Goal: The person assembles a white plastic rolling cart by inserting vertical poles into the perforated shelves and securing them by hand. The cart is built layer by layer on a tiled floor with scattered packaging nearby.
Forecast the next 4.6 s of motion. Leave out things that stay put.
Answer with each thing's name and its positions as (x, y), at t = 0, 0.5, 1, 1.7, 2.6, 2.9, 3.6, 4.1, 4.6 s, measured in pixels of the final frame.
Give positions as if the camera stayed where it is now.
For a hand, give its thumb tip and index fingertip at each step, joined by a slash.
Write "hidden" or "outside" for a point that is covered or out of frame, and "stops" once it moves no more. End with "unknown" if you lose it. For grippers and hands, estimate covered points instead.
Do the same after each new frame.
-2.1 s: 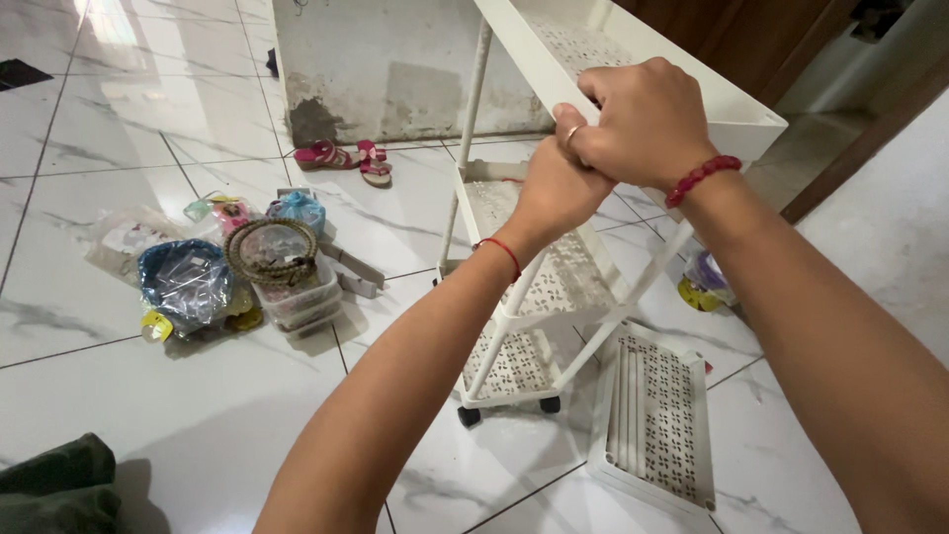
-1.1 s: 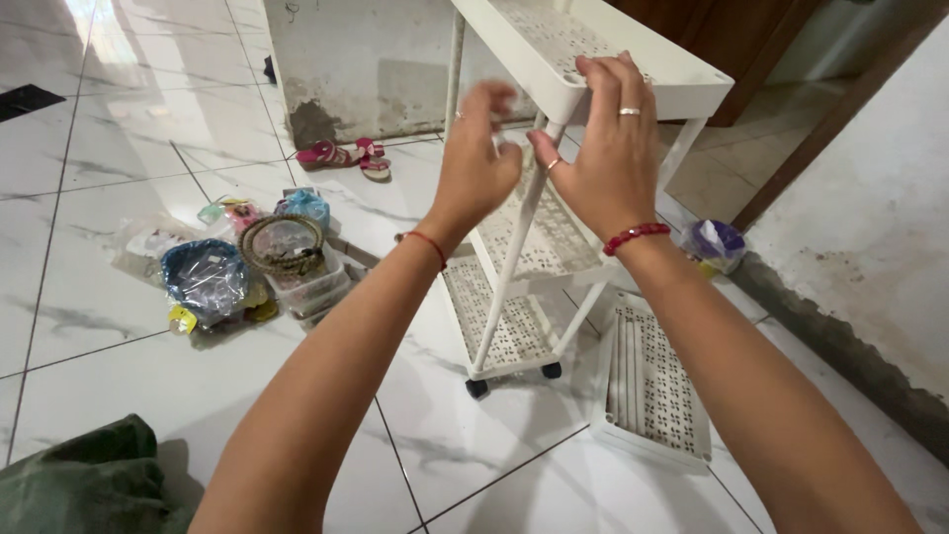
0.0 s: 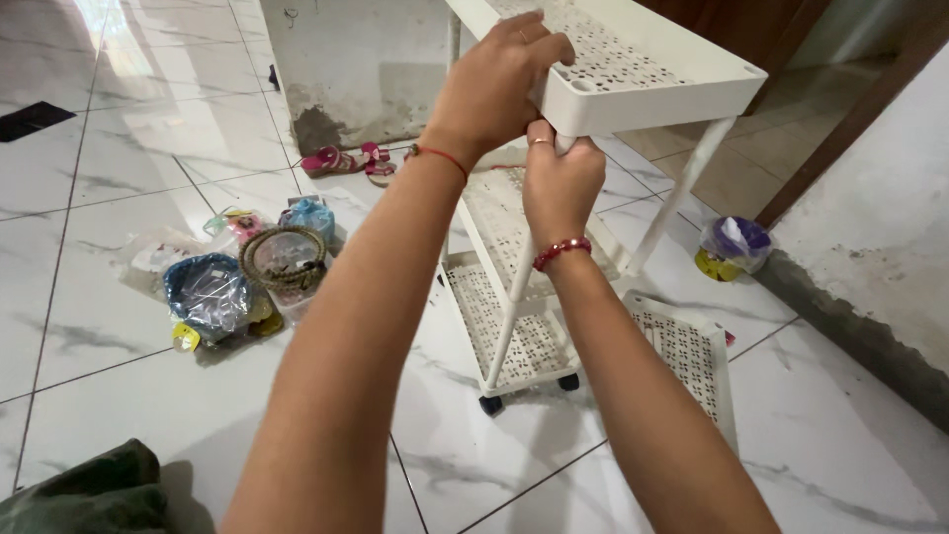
left hand: (539, 95)/(559, 63) (533, 98)/(541, 78) (538, 80)/(550, 61) (551, 107)/(577, 59) (529, 109)/(562, 86) (530, 106)/(565, 86) (531, 99)/(598, 36) (532, 119)/(550, 107) (534, 113)/(558, 103)
right hand: (538, 123)/(539, 138) (528, 129)/(539, 157) (533, 143)/(564, 165) (542, 118)/(535, 140) (537, 148)/(544, 167) (534, 152)/(561, 174) (545, 140)/(541, 145) (541, 136)/(534, 172) (547, 146)/(552, 180)

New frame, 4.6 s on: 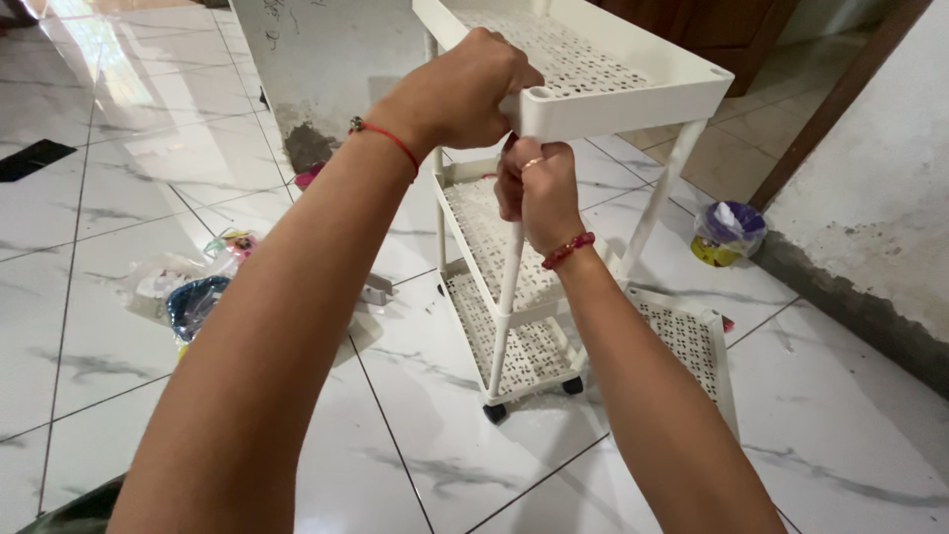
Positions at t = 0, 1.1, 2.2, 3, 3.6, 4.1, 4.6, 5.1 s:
white rolling cart frame with poles: (504, 245) (514, 246) (560, 258) (554, 240) (555, 236) (535, 238) (529, 252) (515, 250)
white perforated shelf tray: (571, 59) (571, 45) (543, 44) stops
left hand: (500, 115)/(523, 103) (506, 122)/(519, 16) (517, 209)/(495, 130) (489, 217)/(469, 141) (460, 188)/(438, 135) (439, 203)/(412, 151) (550, 200)/(516, 142) (622, 140)/(600, 145)
right hand: (516, 146)/(523, 180) (500, 181)/(499, 176) (655, 199)/(670, 171) (643, 212)/(646, 196) (620, 232)/(629, 218) (584, 235)/(597, 220) (563, 232)/(575, 217) (580, 236)/(581, 214)

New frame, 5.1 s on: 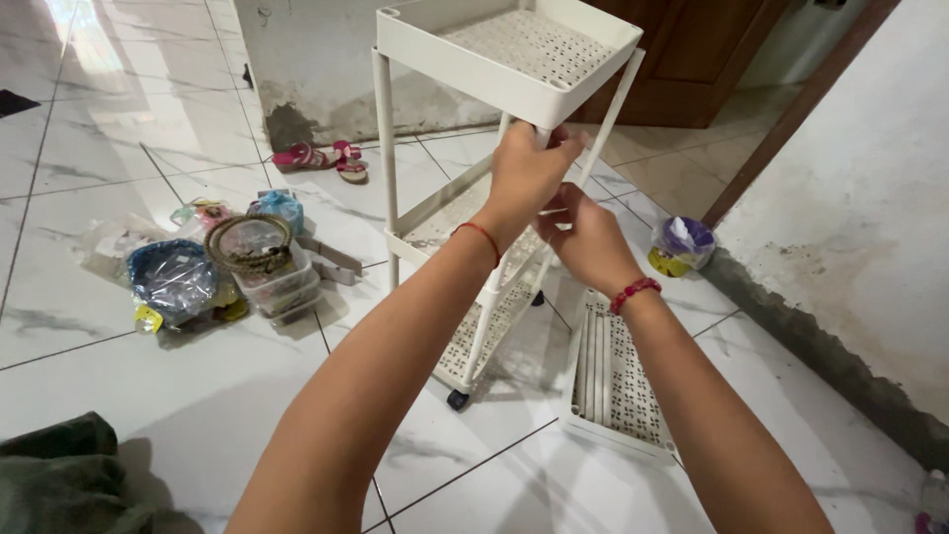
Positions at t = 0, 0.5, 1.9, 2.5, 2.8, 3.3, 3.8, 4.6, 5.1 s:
white rolling cart frame with poles: (482, 230) (470, 224) (457, 211) (474, 225) (474, 237) (478, 236) (481, 231) (474, 214) (482, 216)
left hand: (579, 136)/(562, 141) (571, 118)/(564, 122) (586, 131)/(576, 124) (574, 146)/(569, 142) (548, 158)/(540, 157) (482, 115)/(499, 44) (499, 93)/(518, 50) (496, 97)/(509, 84) (496, 93)/(504, 77)
right hand: (540, 220)/(542, 201) (577, 150)/(583, 143) (474, 94)/(542, 97) (495, 75)/(528, 88) (506, 118)/(561, 56) (514, 125)/(542, 122) (515, 115)/(514, 120) (513, 123)/(515, 139) (516, 141)/(546, 153)

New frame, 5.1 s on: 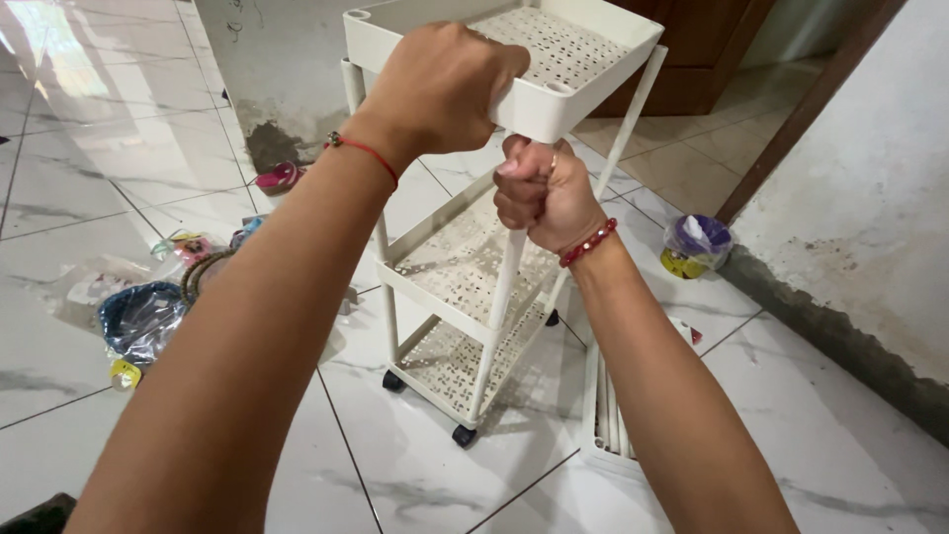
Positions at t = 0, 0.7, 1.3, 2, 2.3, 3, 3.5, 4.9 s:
white perforated shelf tray: (512, 52) (513, 57) (518, 50) (520, 34) (533, 31) (535, 46) (547, 47) (740, 155)
left hand: (484, 106)/(492, 88) (496, 122)/(529, 88) (496, 128)/(525, 102) (508, 89)/(540, 66) (512, 93)/(558, 64) (488, 111)/(536, 52) (413, 39)/(362, 60) (621, 170)/(611, 133)
right hand: (510, 162)/(546, 174) (509, 135)/(503, 148) (511, 146)/(506, 157) (514, 156)/(521, 159) (564, 147)/(540, 127) (595, 64)/(568, 92) (631, 66)/(603, 96) (854, 226)/(801, 212)

